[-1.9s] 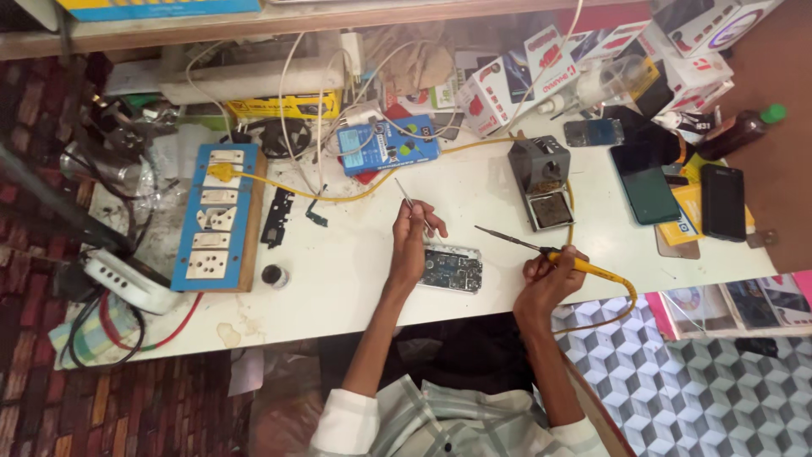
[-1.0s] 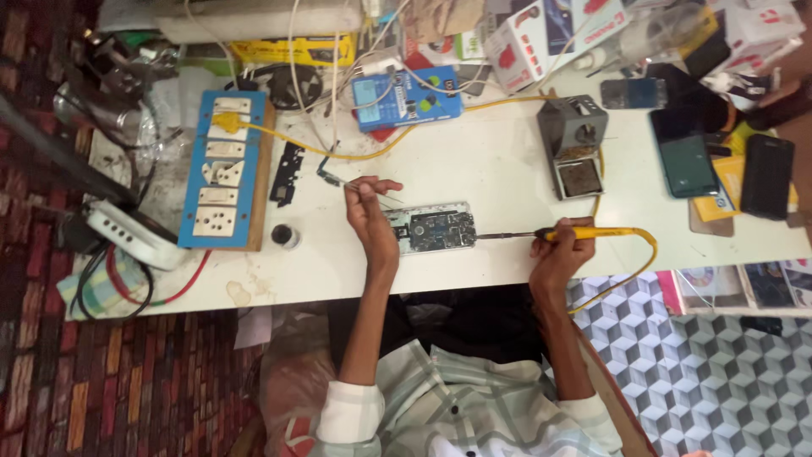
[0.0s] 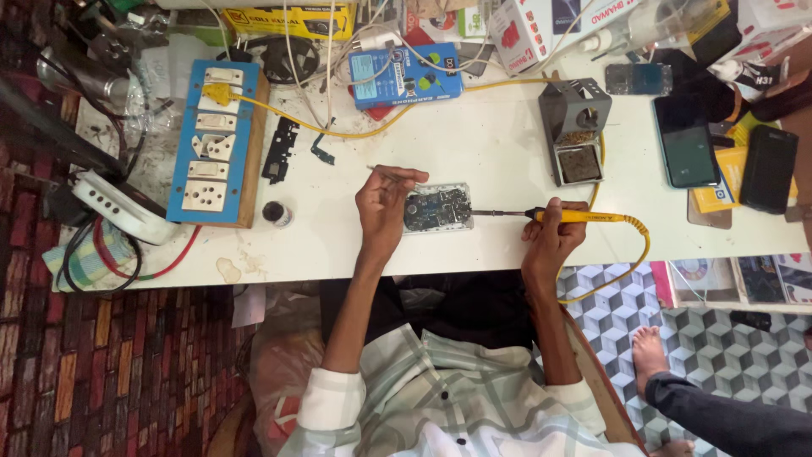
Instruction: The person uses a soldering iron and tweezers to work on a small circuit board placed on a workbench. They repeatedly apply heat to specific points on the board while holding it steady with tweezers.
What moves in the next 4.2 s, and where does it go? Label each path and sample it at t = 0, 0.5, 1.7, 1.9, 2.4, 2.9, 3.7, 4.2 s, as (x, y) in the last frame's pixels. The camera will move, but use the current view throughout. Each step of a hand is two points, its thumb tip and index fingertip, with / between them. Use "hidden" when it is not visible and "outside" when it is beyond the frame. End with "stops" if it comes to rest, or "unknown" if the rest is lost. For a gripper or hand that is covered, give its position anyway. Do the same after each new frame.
metal tweezers: (395, 178) (392, 179) (405, 194) (404, 192) (411, 193) (403, 191) (412, 196) (412, 196)
left hand: (413, 181)/(412, 177) (398, 174)/(415, 171) (412, 192)/(424, 187) (410, 189)/(420, 183) (416, 188)/(429, 184) (410, 187)/(422, 183) (422, 198)/(431, 189) (419, 193)/(427, 186)

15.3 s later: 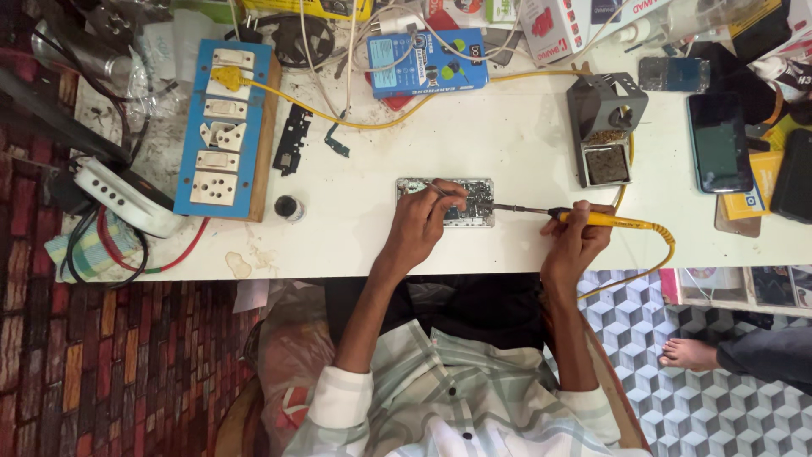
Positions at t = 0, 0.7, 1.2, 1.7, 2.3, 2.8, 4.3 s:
right hand: (584, 203)/(576, 212) (583, 204)/(577, 213) (583, 204)/(576, 211) (594, 206)/(585, 213) (616, 207)/(596, 209) (599, 203)/(596, 210) (590, 197)/(586, 204)

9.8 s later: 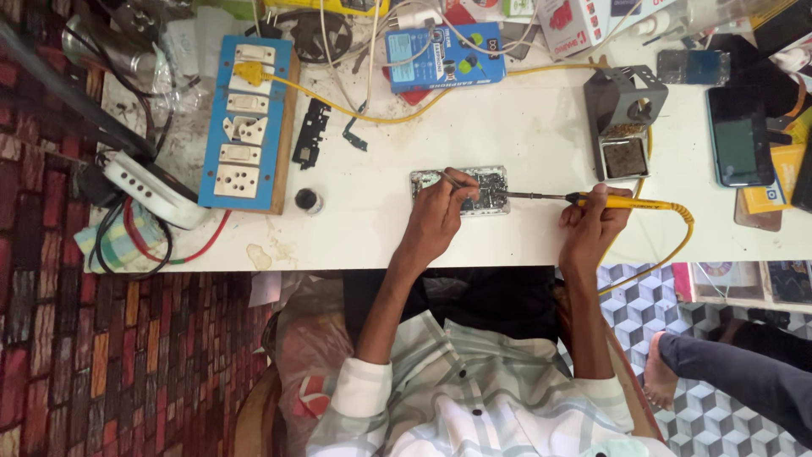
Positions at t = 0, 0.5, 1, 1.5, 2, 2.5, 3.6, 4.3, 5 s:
right hand: (604, 187)/(600, 196) (605, 187)/(602, 195) (597, 186)/(596, 195) (606, 187)/(601, 195) (601, 188)/(599, 194) (598, 187)/(595, 192) (618, 203)/(608, 205) (606, 194)/(606, 209) (603, 201)/(605, 213)

